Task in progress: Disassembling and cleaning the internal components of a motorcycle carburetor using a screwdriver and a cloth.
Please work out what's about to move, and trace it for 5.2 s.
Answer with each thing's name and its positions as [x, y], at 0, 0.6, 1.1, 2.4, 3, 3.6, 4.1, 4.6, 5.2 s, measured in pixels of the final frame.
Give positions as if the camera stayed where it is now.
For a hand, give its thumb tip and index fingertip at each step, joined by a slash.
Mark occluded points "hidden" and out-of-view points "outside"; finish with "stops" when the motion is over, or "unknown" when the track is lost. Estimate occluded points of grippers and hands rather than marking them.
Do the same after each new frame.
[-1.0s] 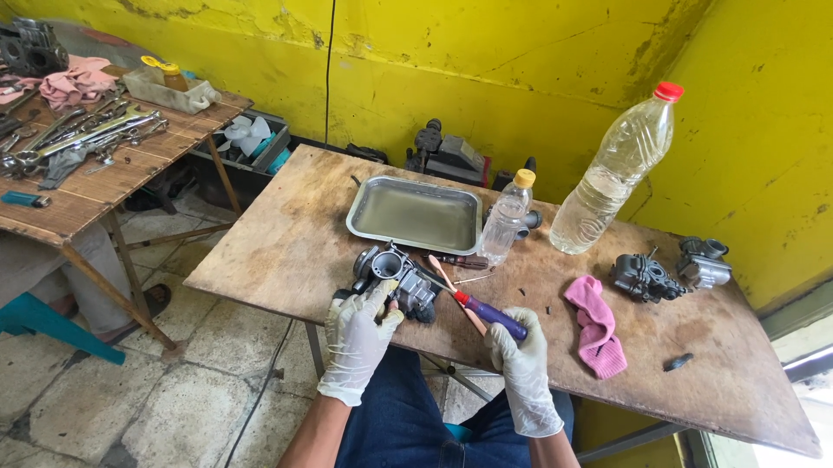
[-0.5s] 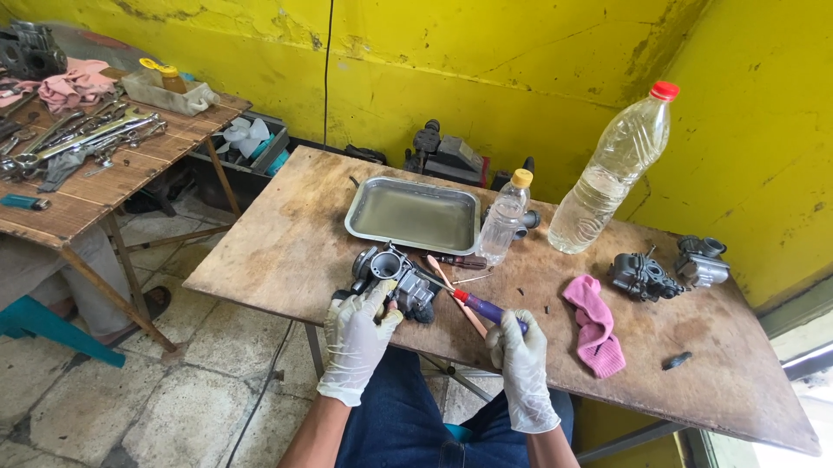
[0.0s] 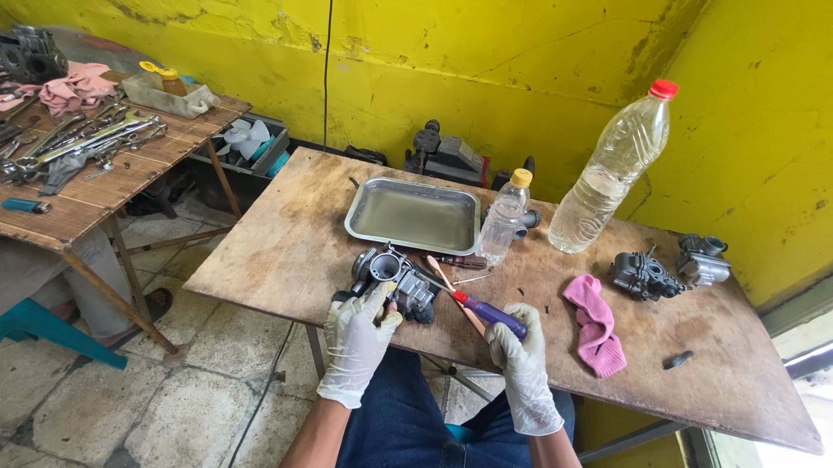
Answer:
grey metal carburetor with round open bore: [394, 281] [394, 282] [394, 282] [394, 282] [396, 274] [383, 269] stops
purple and red screwdriver: [470, 303] [470, 302] [469, 301] [467, 304] [496, 309] [456, 295] [448, 292] stops
left hand: [393, 306]/[390, 280] [392, 307]/[389, 281] [392, 306]/[390, 281] [393, 308]/[389, 281] [392, 299]/[392, 272] [376, 287]/[373, 258] [375, 297]/[374, 261] [373, 297]/[372, 258] [380, 288]/[374, 260]
right hand: [497, 324]/[504, 319] [511, 315]/[505, 306] [500, 317]/[500, 316] [508, 308]/[496, 328] [544, 305]/[529, 309] [396, 306]/[388, 257] stops

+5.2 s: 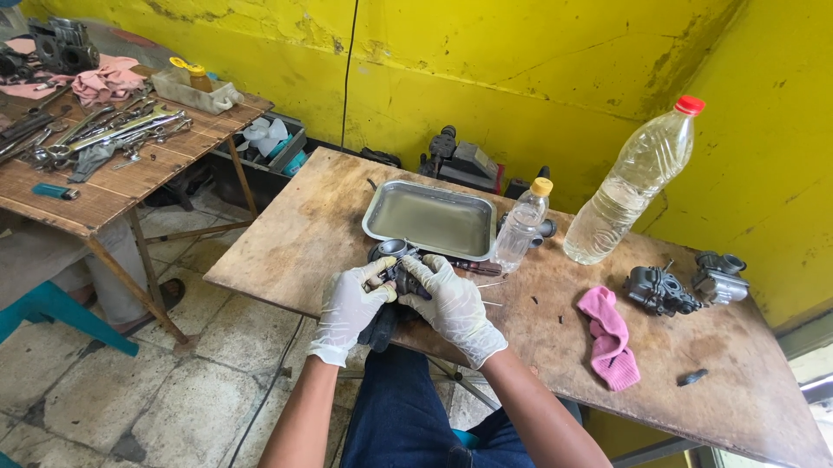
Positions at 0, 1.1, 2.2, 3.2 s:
purple and red screwdriver: [458, 296] [609, 333] [576, 334] [479, 308]
pink cloth: [609, 338] hidden [627, 349] [622, 347]
right hand: [406, 302]/[403, 258] [569, 318]/[573, 311] [551, 320]/[549, 313] [425, 311]/[421, 253]

